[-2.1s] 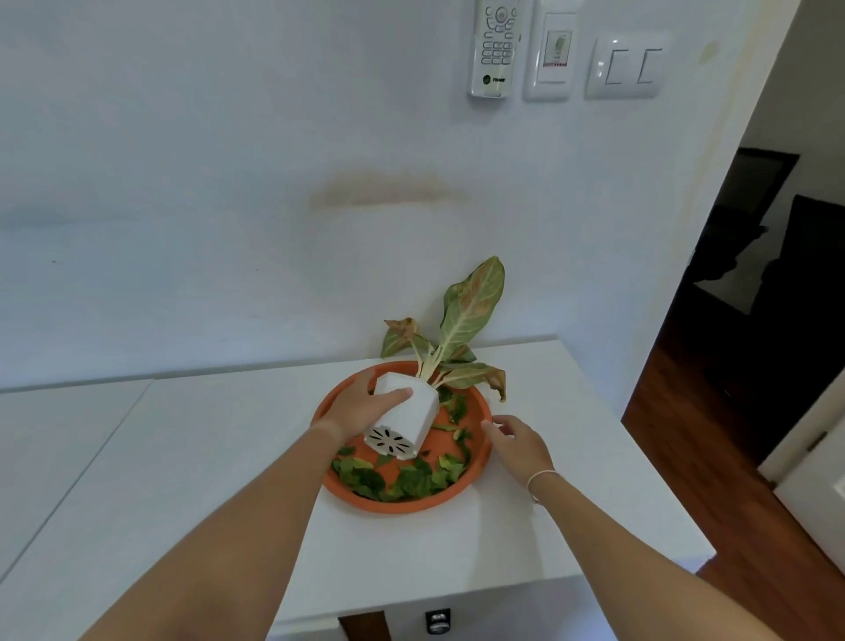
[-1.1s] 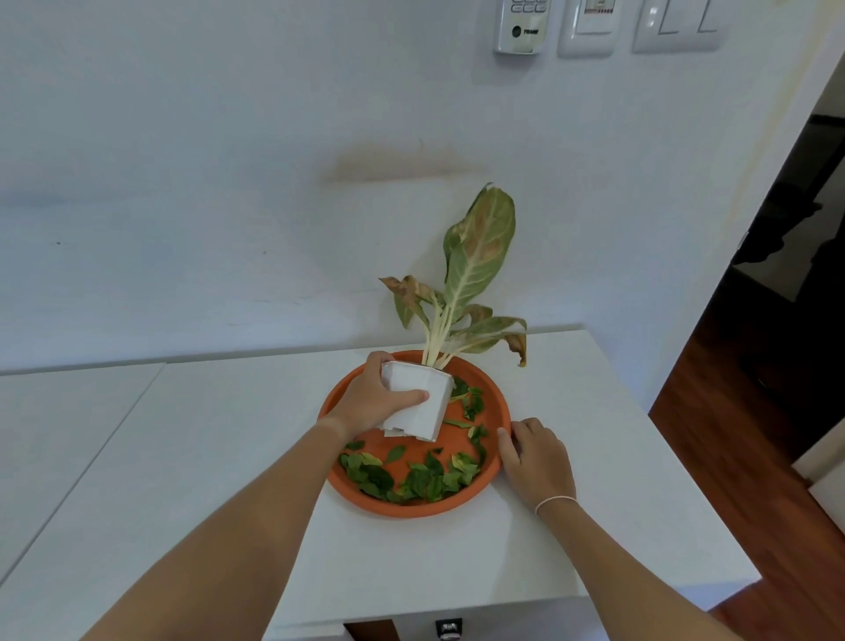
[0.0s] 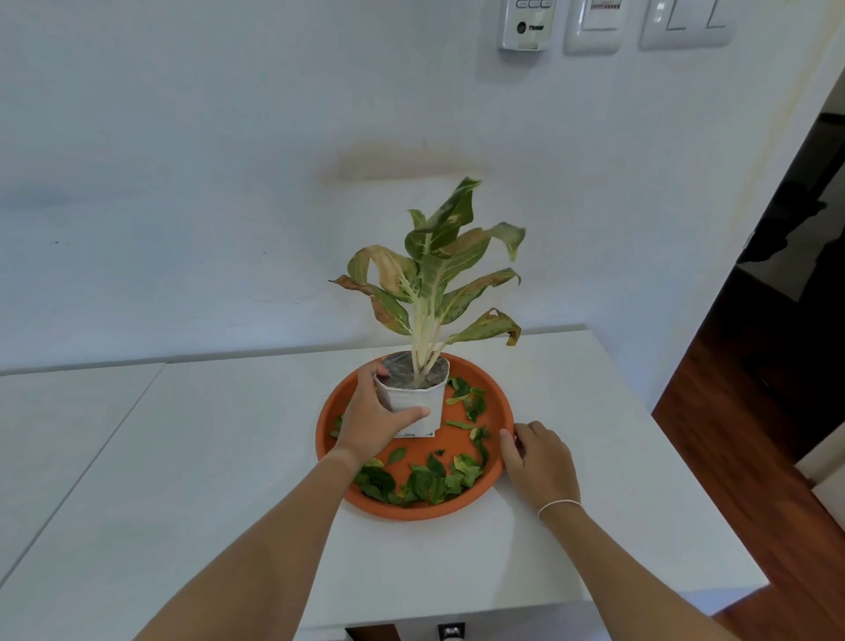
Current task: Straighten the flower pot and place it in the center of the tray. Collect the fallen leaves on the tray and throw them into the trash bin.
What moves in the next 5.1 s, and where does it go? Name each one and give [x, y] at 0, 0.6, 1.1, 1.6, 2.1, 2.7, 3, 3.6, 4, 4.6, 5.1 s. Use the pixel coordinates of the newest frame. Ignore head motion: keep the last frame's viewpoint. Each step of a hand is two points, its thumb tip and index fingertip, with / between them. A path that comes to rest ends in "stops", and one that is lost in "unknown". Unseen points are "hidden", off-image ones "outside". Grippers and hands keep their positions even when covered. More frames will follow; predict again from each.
bunch of fallen green leaves: [378, 484] [378, 484] [378, 484] [378, 484] [379, 482] [382, 472] [384, 468] [363, 452] [356, 457] [363, 455] hidden
bunch of fallen green leaves: [444, 480] [444, 480] [444, 480] [444, 480] [428, 475] [421, 475] [423, 480] [450, 445] [478, 447] [479, 454] [479, 455]
left hand: [426, 413]/[390, 374] [424, 426]/[390, 384] [408, 429]/[381, 392] [396, 463]/[376, 424] [402, 489]/[380, 458] [379, 472]/[405, 442] [386, 468]/[400, 460] [378, 443]/[383, 458] [352, 425]/[349, 447] [357, 431]/[378, 425] [354, 433]/[377, 423]
right hand: [505, 430]/[510, 454] [506, 431]/[509, 453] [506, 431]/[512, 456] [490, 431]/[512, 411] [413, 485]/[453, 430] [412, 490]/[429, 454] [438, 474]/[435, 475] [452, 463]/[450, 457] [480, 453]/[472, 436] [463, 430]/[475, 441] [466, 453]/[447, 430]

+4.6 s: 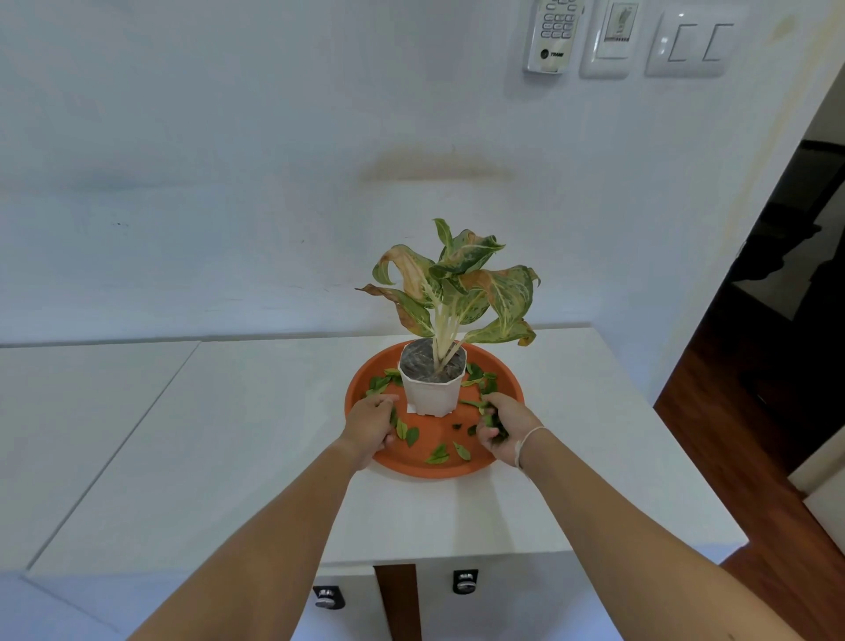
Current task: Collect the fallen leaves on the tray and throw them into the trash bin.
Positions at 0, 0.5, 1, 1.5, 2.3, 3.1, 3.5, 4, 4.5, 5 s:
bunch of fallen green leaves: [392, 418] hidden hidden hidden [390, 413] [390, 416] [389, 416] [389, 416] [381, 404] hidden
bunch of fallen green leaves: [494, 423] [493, 426] [474, 415] [464, 418] [463, 418] hidden hidden [474, 424] [487, 416] [467, 410]
left hand: [384, 401]/[402, 398] [381, 402]/[400, 397] [421, 423]/[404, 421] [395, 411]/[402, 419] [379, 397]/[388, 420] [394, 431]/[378, 425] unknown
right hand: [480, 402]/[491, 410] [482, 422]/[465, 403] [470, 416]/[464, 414] [465, 417]/[459, 422] [460, 417]/[460, 438] [422, 457]/[457, 446] unknown

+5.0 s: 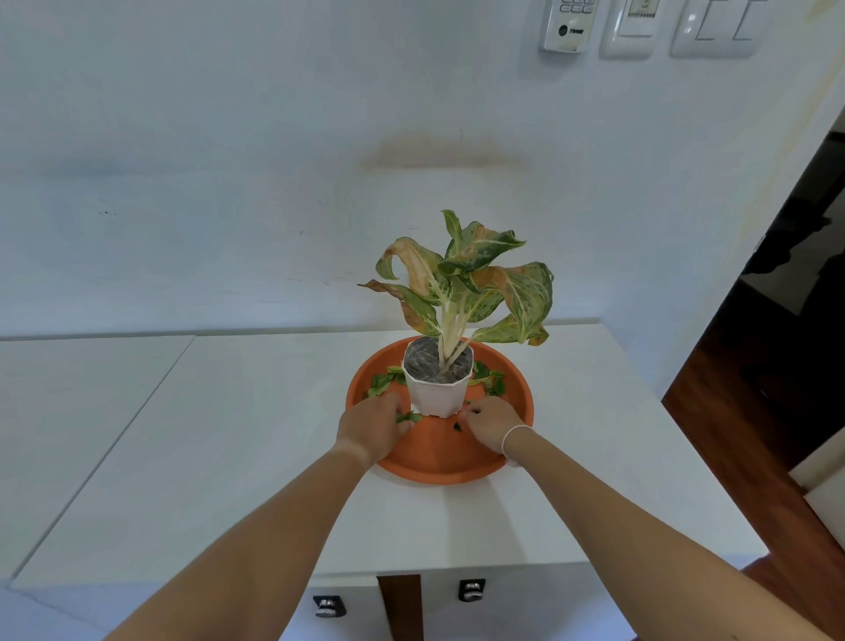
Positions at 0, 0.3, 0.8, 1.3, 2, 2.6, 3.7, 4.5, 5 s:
bunch of fallen green leaves: hidden hidden hidden [392, 402] [384, 425] hidden [380, 415] [351, 417] [347, 426]
bunch of fallen green leaves: [474, 411] hidden hidden hidden [502, 432] [500, 431] [500, 432] [399, 433] [397, 435]
left hand: [412, 414]/[400, 408] [416, 403]/[395, 413] [393, 402]/[391, 412] [389, 396]/[391, 413] [377, 405]/[378, 411] [416, 431]/[376, 440] [378, 393]/[365, 408] [347, 402]/[333, 416] [344, 409]/[328, 420]
right hand: [466, 408]/[457, 423] [454, 415]/[459, 419] [464, 410]/[466, 413] [462, 407]/[470, 420] [489, 424]/[482, 419] [486, 424]/[480, 420] [486, 420]/[482, 423] [388, 437]/[394, 434] [391, 432]/[399, 437]

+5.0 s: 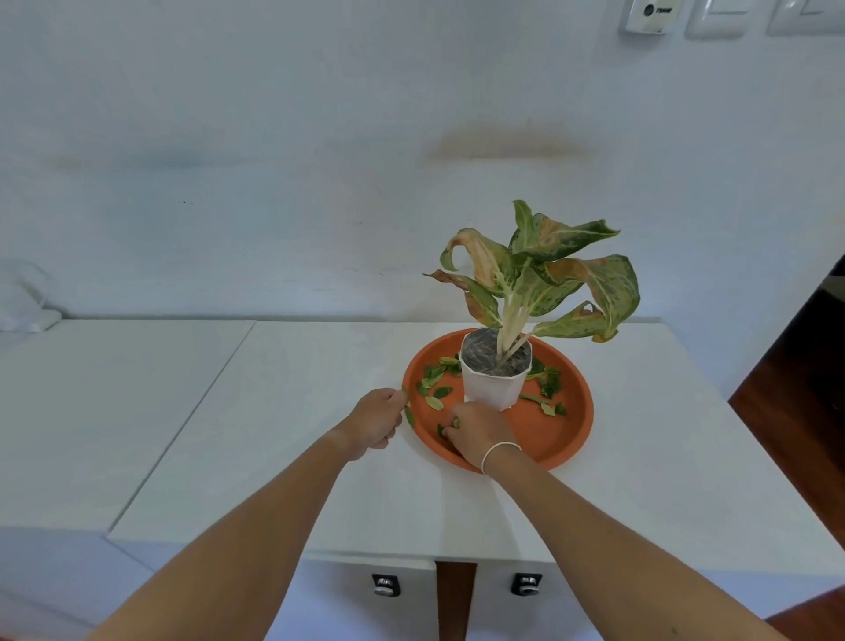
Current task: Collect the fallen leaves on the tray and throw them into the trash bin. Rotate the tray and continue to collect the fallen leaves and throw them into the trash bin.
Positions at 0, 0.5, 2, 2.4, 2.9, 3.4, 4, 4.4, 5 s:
bunch of fallen green leaves: [407, 412] [449, 412] outside outside outside stops
bunch of fallen green leaves: [450, 426] [497, 409] outside outside outside outside stops
left hand: [402, 397]/[389, 406] [443, 398]/[432, 406] outside outside outside outside outside outside outside
right hand: [446, 422]/[453, 427] [486, 408]/[491, 419] outside outside outside outside outside outside outside

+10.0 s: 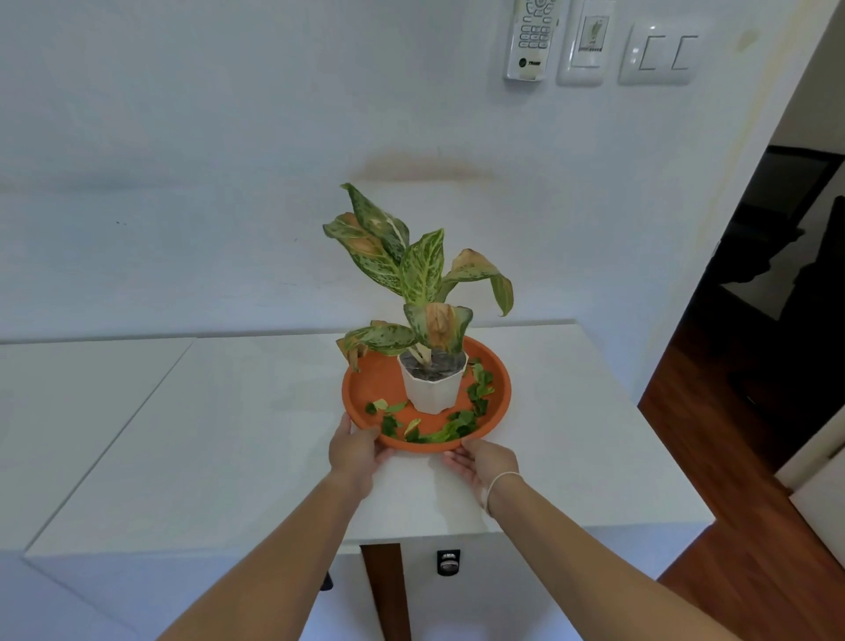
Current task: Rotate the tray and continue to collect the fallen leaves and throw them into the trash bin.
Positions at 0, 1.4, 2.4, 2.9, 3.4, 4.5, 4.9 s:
bunch of fallen green leaves: [388, 418] [396, 420] [402, 423] [404, 425] [403, 429] [381, 411] [360, 418]
bunch of fallen green leaves: [457, 424] [438, 422] [437, 423] [437, 430] [436, 428] [471, 419] [483, 432]
left hand: [378, 432]/[360, 408] [414, 432]/[393, 404] [388, 428]/[396, 436] [397, 433]/[396, 444] [396, 431]/[408, 438] [382, 405]/[389, 400] [360, 415]/[362, 412]
right hand: [459, 446]/[455, 445] [425, 437]/[463, 406] [451, 422]/[442, 427] [448, 426]/[444, 432] [449, 429]/[437, 429] [470, 414]/[465, 406] [479, 400]/[481, 417]

